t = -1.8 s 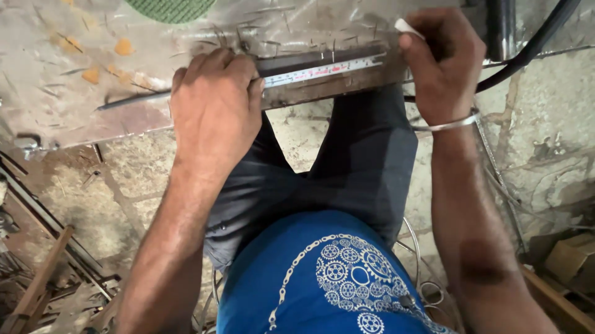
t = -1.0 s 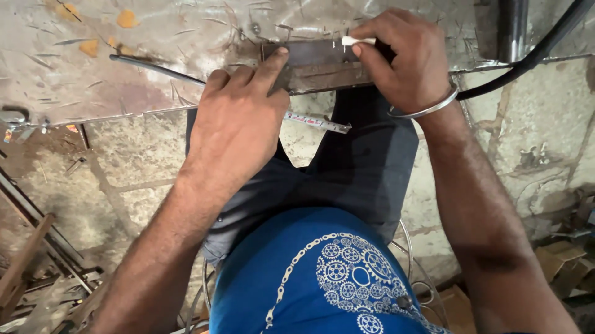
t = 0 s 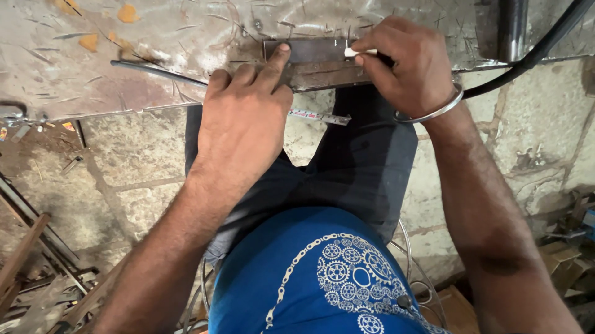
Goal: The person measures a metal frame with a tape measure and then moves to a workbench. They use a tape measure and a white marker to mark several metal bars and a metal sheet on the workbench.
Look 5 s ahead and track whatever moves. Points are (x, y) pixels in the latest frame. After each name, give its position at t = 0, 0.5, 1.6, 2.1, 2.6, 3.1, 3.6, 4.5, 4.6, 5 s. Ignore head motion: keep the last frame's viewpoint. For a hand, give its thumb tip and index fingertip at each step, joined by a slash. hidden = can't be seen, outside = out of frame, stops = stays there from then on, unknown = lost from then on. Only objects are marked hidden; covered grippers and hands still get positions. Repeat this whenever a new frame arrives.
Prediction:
white tape measure: (258, 107) (258, 107) (258, 107) (256, 114) (255, 128) (254, 101) (212, 106) (112, 88) hidden hidden
white chalk marker: (360, 52) (362, 48) (358, 62) (409, 33) hidden hidden hidden outside outside hidden
dark brownish flat metal bar: (322, 50) (322, 50) (322, 50) (330, 50) outside outside stops
left hand: (273, 108)/(270, 107) (272, 107)/(270, 105) (272, 107)/(269, 106) (279, 119)/(273, 116) (284, 133)/(275, 127) (285, 102)/(277, 95) (244, 101)/(231, 88) (144, 66)/(111, 45) (119, 42)/(84, 28) (99, 44)/(66, 26)
right hand: (366, 57)/(364, 50) (363, 55)/(366, 51) (361, 65)/(364, 61) (390, 67)/(395, 39) outside (477, 5)/outside outside outside outside outside

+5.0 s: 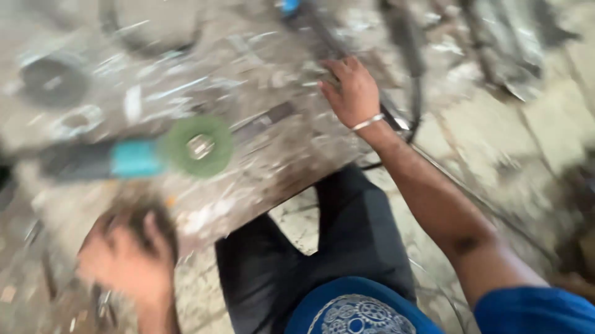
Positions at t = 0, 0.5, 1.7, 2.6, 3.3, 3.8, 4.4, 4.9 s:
dark brownish flat metal bar: (258, 123) (258, 123) (258, 123) (258, 123) (258, 132) (274, 133) stops
light grey flat metal bar: hidden hidden outside hidden (295, 146) (282, 147) (279, 143) (277, 141)
left hand: (149, 219)/(130, 217) (157, 215)/(139, 208) outside unknown
right hand: (323, 82)/(329, 62) (445, 60)/(453, 50) (368, 99)/(377, 87) (359, 95)/(368, 81) (293, 121)/(284, 108) (320, 133)/(316, 110) (316, 138)/(307, 109) (319, 135)/(314, 113)

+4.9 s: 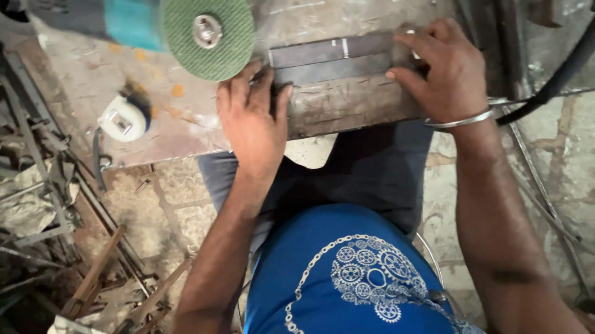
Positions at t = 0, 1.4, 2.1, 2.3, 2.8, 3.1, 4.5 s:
white chalk marker: (414, 46) (412, 60) (414, 59) (415, 60) (371, 56) (360, 58) (366, 71)
left hand: (290, 92)/(270, 71) (293, 92)/(276, 76) (328, 89)/(318, 61) (331, 83)/(325, 60) stops
right hand: (395, 78)/(403, 42) (393, 79)/(400, 54) (394, 81)/(401, 56) (394, 79)/(401, 54) (375, 62)/(374, 51) (362, 65)/(360, 56) (368, 79)/(369, 70)

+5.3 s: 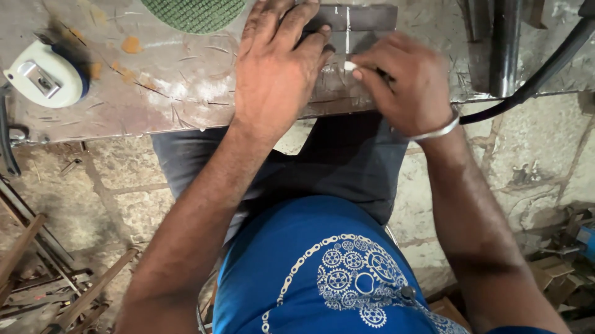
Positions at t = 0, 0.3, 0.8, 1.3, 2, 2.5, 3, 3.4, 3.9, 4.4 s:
white chalk marker: (357, 67) (400, 59) (417, 33) (433, 26) (428, 24) outside (420, 10) (354, 43) (489, 23) (457, 30)
dark brownish flat metal bar: (334, 19) (334, 19) (339, 17) outside outside outside outside hidden hidden hidden
light grey flat metal bar: (336, 44) (336, 44) (337, 40) outside outside outside outside outside (324, 32) (323, 33)
left hand: (323, 59)/(322, 34) (326, 58)/(323, 32) (322, 56)/(313, 17) outside (340, 57)/(335, 16) (338, 60)/(331, 24) (332, 52)/(333, 27) (313, 73)/(310, 51) (323, 86)/(307, 51) (323, 87)/(306, 55)
right hand: (360, 70)/(362, 63) (398, 69)/(400, 57) (387, 56)/(403, 33) (397, 50)/(420, 21) (392, 48)/(414, 17) outside (384, 35)/outside (334, 52)/(352, 12) (448, 42)/(486, 11) (431, 51)/(461, 22)

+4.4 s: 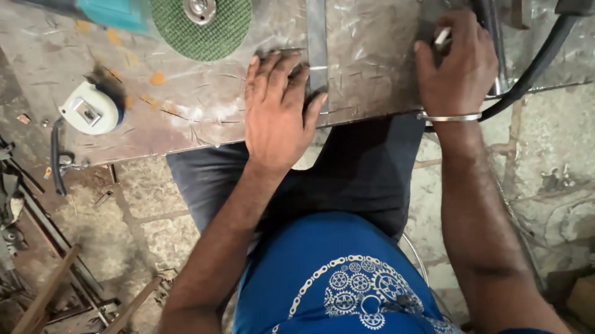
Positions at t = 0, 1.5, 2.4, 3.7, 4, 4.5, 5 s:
white chalk marker: (443, 36) (370, 53) (370, 51) (398, 49) stops
left hand: (323, 97)/(305, 70) (324, 95)/(305, 71) (324, 96)/(307, 73) (307, 92)/(308, 75) stops
right hand: (422, 57)/(444, 29) (369, 78)/(368, 63) (370, 77)/(367, 61) (384, 76)/(394, 57) stops

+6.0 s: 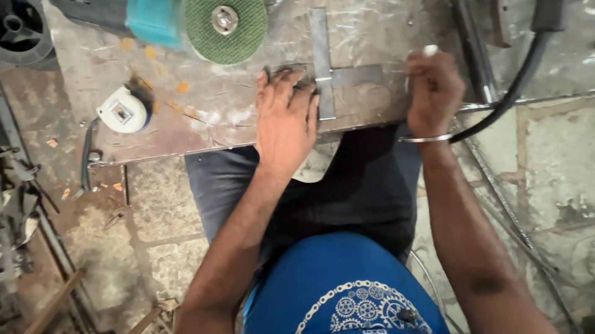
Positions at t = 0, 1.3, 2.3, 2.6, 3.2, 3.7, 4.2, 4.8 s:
white chalk marker: (430, 52) (393, 67) (386, 70) (384, 70) (382, 72) (381, 72) (379, 71) (379, 66)
right hand: (421, 66)/(414, 62) (386, 67)/(393, 58) (384, 73)/(385, 71) (378, 72)/(379, 67) (376, 75)/(378, 68) stops

